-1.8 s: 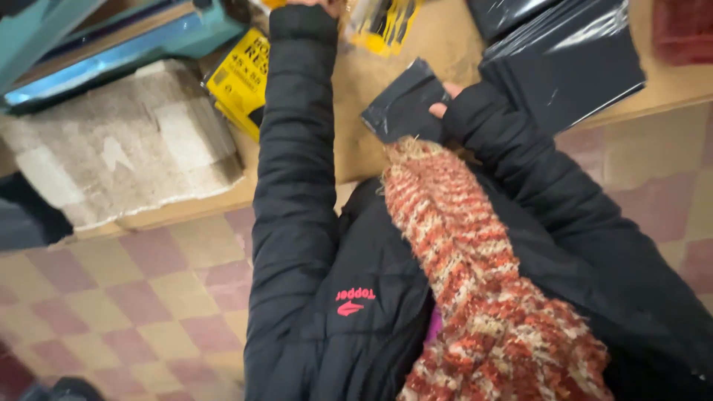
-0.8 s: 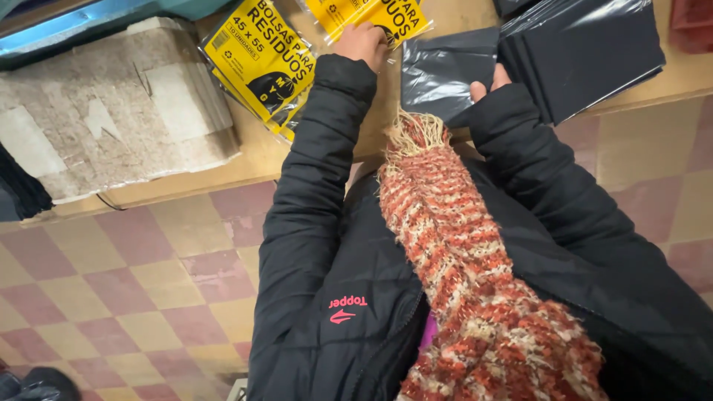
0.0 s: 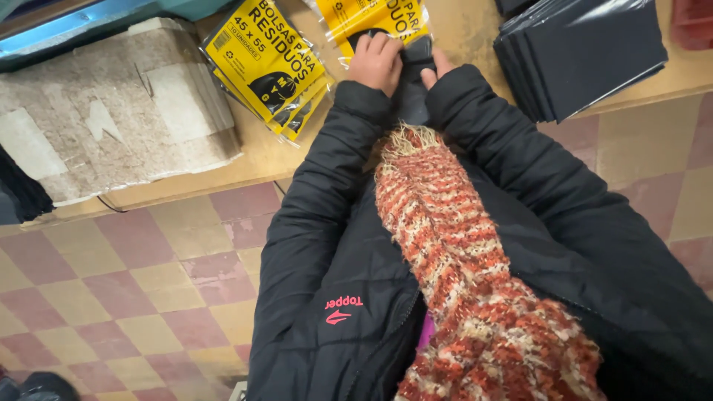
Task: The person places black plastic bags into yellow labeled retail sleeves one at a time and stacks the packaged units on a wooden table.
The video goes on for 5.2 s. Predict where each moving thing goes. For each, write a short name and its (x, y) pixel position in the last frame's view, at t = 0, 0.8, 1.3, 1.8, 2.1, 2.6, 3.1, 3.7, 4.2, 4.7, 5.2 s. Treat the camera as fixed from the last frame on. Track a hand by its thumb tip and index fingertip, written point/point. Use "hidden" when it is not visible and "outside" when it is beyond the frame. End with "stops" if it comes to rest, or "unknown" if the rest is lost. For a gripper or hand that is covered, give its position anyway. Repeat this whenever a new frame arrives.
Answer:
folded black plastic bag: (414, 80) (417, 92) (401, 94) (402, 105) (405, 106) (407, 106) (408, 108) (409, 73) hidden hidden hidden
yellow labeled plastic sleeve: (373, 20) (365, 30) (376, 36) (378, 53) (383, 55) (386, 56) (387, 62) (387, 40) (326, 62) (256, 20) (245, 22)
left hand: (396, 54)/(399, 45) (394, 83)/(394, 64) (343, 83)/(343, 77) (354, 102)/(354, 103) (357, 99)/(357, 102) (359, 101)/(357, 102) (359, 106)/(358, 106) (346, 91)/(351, 99) (320, 87)/(317, 69) (302, 67)/(289, 49) outside
right hand: (423, 77)/(423, 49) (428, 52)/(427, 38) (432, 50)/(432, 50) (445, 72)/(443, 73) (441, 67)/(441, 69) (446, 66)/(444, 68) (445, 76)/(447, 78) (453, 50)/(454, 53) (384, 69)/(381, 73) unknown

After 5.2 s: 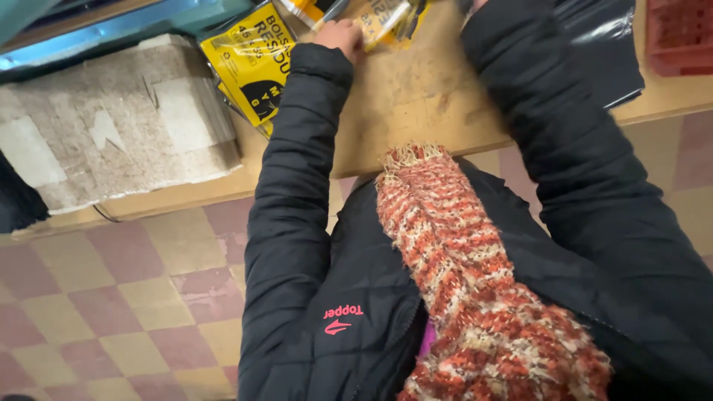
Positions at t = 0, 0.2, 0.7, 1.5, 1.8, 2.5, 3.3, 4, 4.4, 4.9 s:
folded black plastic bag: hidden (415, 86) (401, 109) (428, 100) (440, 94) (408, 110) (401, 119) (405, 126) (412, 128) hidden
yellow labeled plastic sleeve: hidden hidden hidden (352, 35) (363, 48) (371, 55) (365, 64) (374, 73) (369, 102) (275, 155)
left hand: (356, 44)/(358, 40) (337, 27)/(334, 22) (350, 35)/(339, 18) (369, 59)/(368, 58) (376, 80)/(373, 76) (395, 87)/(394, 75) (349, 125)/(337, 112) (360, 115)/(359, 115) (372, 158)/(365, 147) (315, 193)/(295, 186)
right hand: (437, 54)/(433, 25) (413, 124)/(409, 117) (422, 118)/(444, 83) (458, 112)/(450, 88) (465, 106)/(464, 90) (426, 118)/(413, 87) (424, 77)/(425, 77) (436, 89)/(443, 90) (434, 104)/(440, 104) (438, 59)/(413, 51)

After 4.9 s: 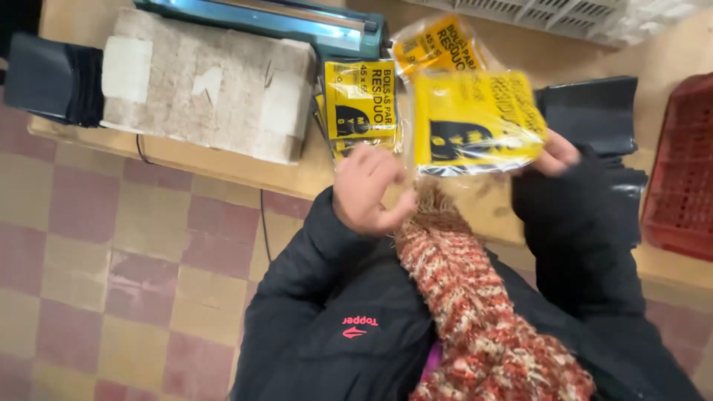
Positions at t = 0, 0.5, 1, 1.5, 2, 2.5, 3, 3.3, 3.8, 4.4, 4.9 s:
yellow labeled plastic sleeve: (477, 120) (394, 77) (362, 100) stops
folded black plastic bag: hidden hidden (583, 104) (512, 116) (469, 198) (449, 159) (476, 184) (472, 177) (455, 173) stops
yellow labeled plastic sleeve: hidden hidden hidden (459, 33) (478, 96) (415, 78) (432, 103) (434, 106) (444, 112) (434, 106) (445, 106)
left hand: (409, 190)/(400, 177) (391, 113)/(403, 101) (395, 125)/(387, 113) (457, 69)/(465, 47) (470, 95)/(466, 94) (418, 115)/(414, 115) (438, 139)/(439, 134) (439, 136)/(437, 133) (456, 152)/(457, 147) (461, 134)/(467, 128) (475, 136)/(482, 126)
right hand: (534, 144)/(518, 131) (509, 123)/(517, 117) (541, 86)/(555, 81) (499, 146)/(507, 136) (454, 147)/(465, 133) (472, 172)/(470, 160) (500, 195)/(501, 179) (490, 189)/(500, 179) (455, 188)/(462, 170) (459, 184)/(455, 165) (445, 186)/(455, 170)

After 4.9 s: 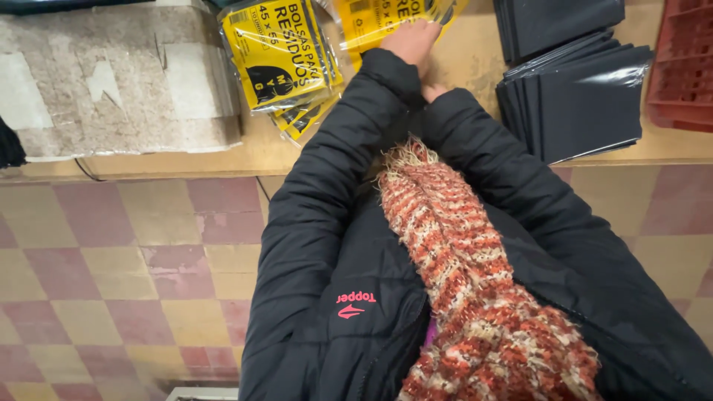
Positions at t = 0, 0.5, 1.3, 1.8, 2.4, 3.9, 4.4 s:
folded black plastic bag: (414, 107) (419, 125) (414, 109) (413, 105) (407, 117) (406, 124) (405, 127)
yellow labeled plastic sleeve: (384, 20) (388, 45) (392, 30) (378, 39) (377, 38) (406, 65) (404, 71)
left hand: (428, 50)/(434, 34) (377, 81)/(383, 73) (408, 90)/(404, 59) (415, 68)/(417, 61) (422, 69)/(424, 63) (365, 107)/(371, 101) (365, 116)/(370, 109)
right hand: (406, 123)/(414, 99) (441, 138)/(437, 115) (434, 126)/(439, 103) (420, 119)/(423, 91) (399, 117)/(401, 87) (444, 92)/(443, 91) (442, 99)/(442, 100)

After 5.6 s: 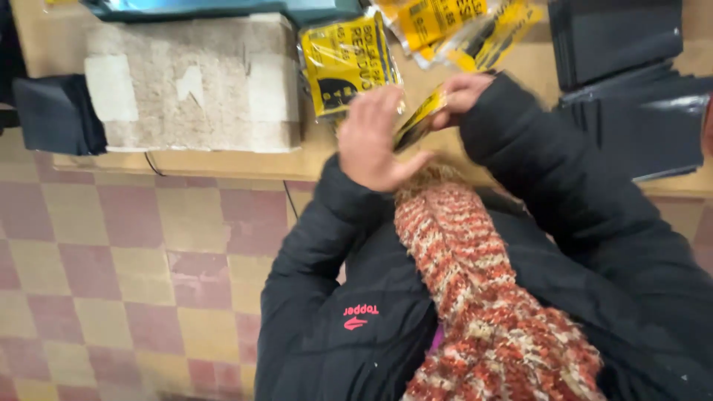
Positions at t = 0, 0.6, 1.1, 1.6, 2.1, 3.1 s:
yellow labeled plastic sleeve: (417, 120) (372, 63) (387, 77) (387, 132) (389, 145) (399, 104)
stack of yellow bag packages: (350, 74) (350, 74) (403, 86) (407, 124) (403, 141) (405, 111)
left hand: (425, 145)/(399, 87) (383, 101)/(384, 80) (387, 55)/(361, 31) (384, 120)/(375, 100) (373, 141)/(374, 123) (375, 91)/(394, 86)
right hand: (446, 101)/(441, 104) (409, 72)/(423, 56) (408, 87)/(416, 48) (410, 116)/(407, 85) (434, 110)/(436, 92) (427, 85)/(429, 80)

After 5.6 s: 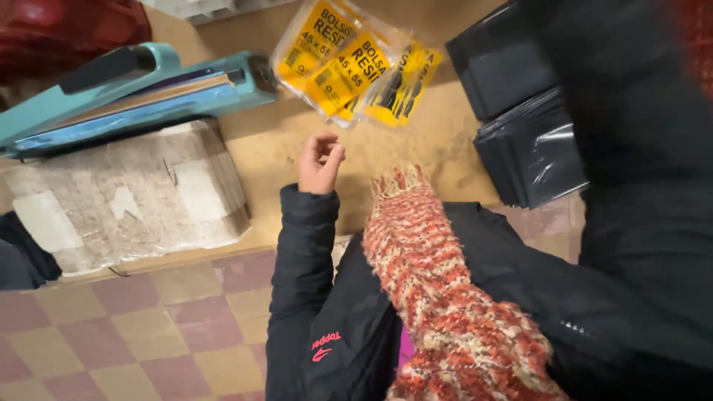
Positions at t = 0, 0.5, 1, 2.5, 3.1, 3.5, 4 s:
folded black plastic bag: (499, 62) (490, 54) (406, 145) (391, 128) (372, 86) (382, 158) (372, 156)
yellow labeled plastic sleeve: (316, 42) (316, 42) (316, 42) (338, 42) (277, 124) (286, 150) (292, 152)
left hand: (340, 147)/(334, 138) (335, 97)/(308, 66) (330, 85)/(317, 70) (330, 72)/(329, 69) (314, 152)/(309, 150) (334, 160)/(325, 154) (341, 154)/(331, 148)
right hand: (458, 43)/(472, 13) (466, 53)/(470, 40) (411, 172)/(402, 163) (412, 136)/(404, 117) (396, 87)/(408, 66) (414, 153)/(407, 136) (404, 153)/(402, 136)

